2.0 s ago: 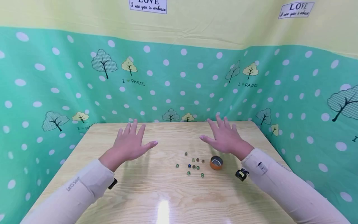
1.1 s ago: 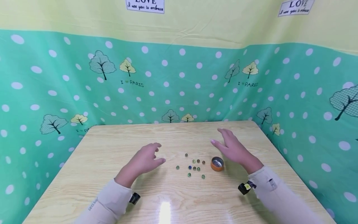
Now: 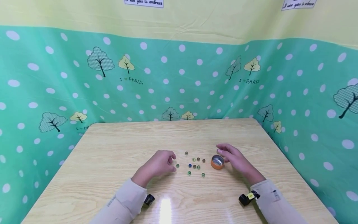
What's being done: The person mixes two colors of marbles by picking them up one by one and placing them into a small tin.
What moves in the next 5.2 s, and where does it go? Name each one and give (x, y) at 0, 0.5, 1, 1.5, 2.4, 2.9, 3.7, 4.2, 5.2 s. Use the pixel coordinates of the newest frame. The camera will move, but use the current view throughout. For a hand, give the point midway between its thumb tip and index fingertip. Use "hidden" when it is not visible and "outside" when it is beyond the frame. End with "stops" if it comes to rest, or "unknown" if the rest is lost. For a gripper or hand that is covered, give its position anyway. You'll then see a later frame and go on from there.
left hand: (174, 166) (176, 170) (177, 170) (176, 169) (179, 168) (188, 163) (200, 160) (209, 158) (215, 159)
right hand: (217, 148) (219, 152) (218, 154) (217, 159) (216, 162) stops

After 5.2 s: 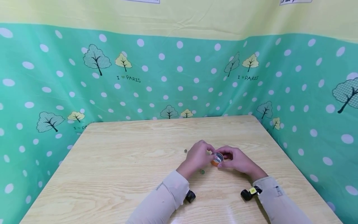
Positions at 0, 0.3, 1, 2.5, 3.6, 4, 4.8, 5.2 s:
left hand: (215, 157) (215, 158) (215, 158) (195, 150) (185, 149) (186, 151) stops

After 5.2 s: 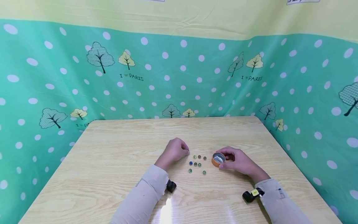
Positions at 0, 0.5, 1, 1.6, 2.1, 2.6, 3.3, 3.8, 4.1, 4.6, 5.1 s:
left hand: (187, 153) (188, 153) (191, 151) (198, 152) (203, 155) (207, 156) (211, 155) (215, 157) stops

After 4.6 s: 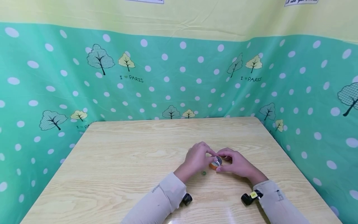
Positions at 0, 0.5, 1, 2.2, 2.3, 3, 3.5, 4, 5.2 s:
left hand: (216, 159) (216, 159) (216, 159) (207, 159) (206, 160) (198, 164) (193, 169) (191, 173) (193, 168)

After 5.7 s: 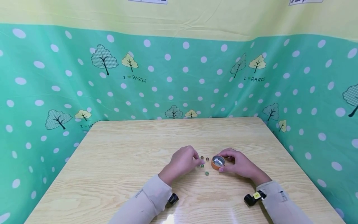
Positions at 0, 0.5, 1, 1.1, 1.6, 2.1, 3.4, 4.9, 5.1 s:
left hand: (200, 165) (204, 162) (209, 158) (210, 158) (211, 159) (214, 161) (215, 165) (201, 157) (198, 156)

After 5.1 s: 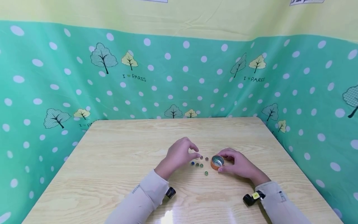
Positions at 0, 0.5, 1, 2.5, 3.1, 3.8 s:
left hand: (197, 156) (193, 157) (193, 161) (192, 167) stops

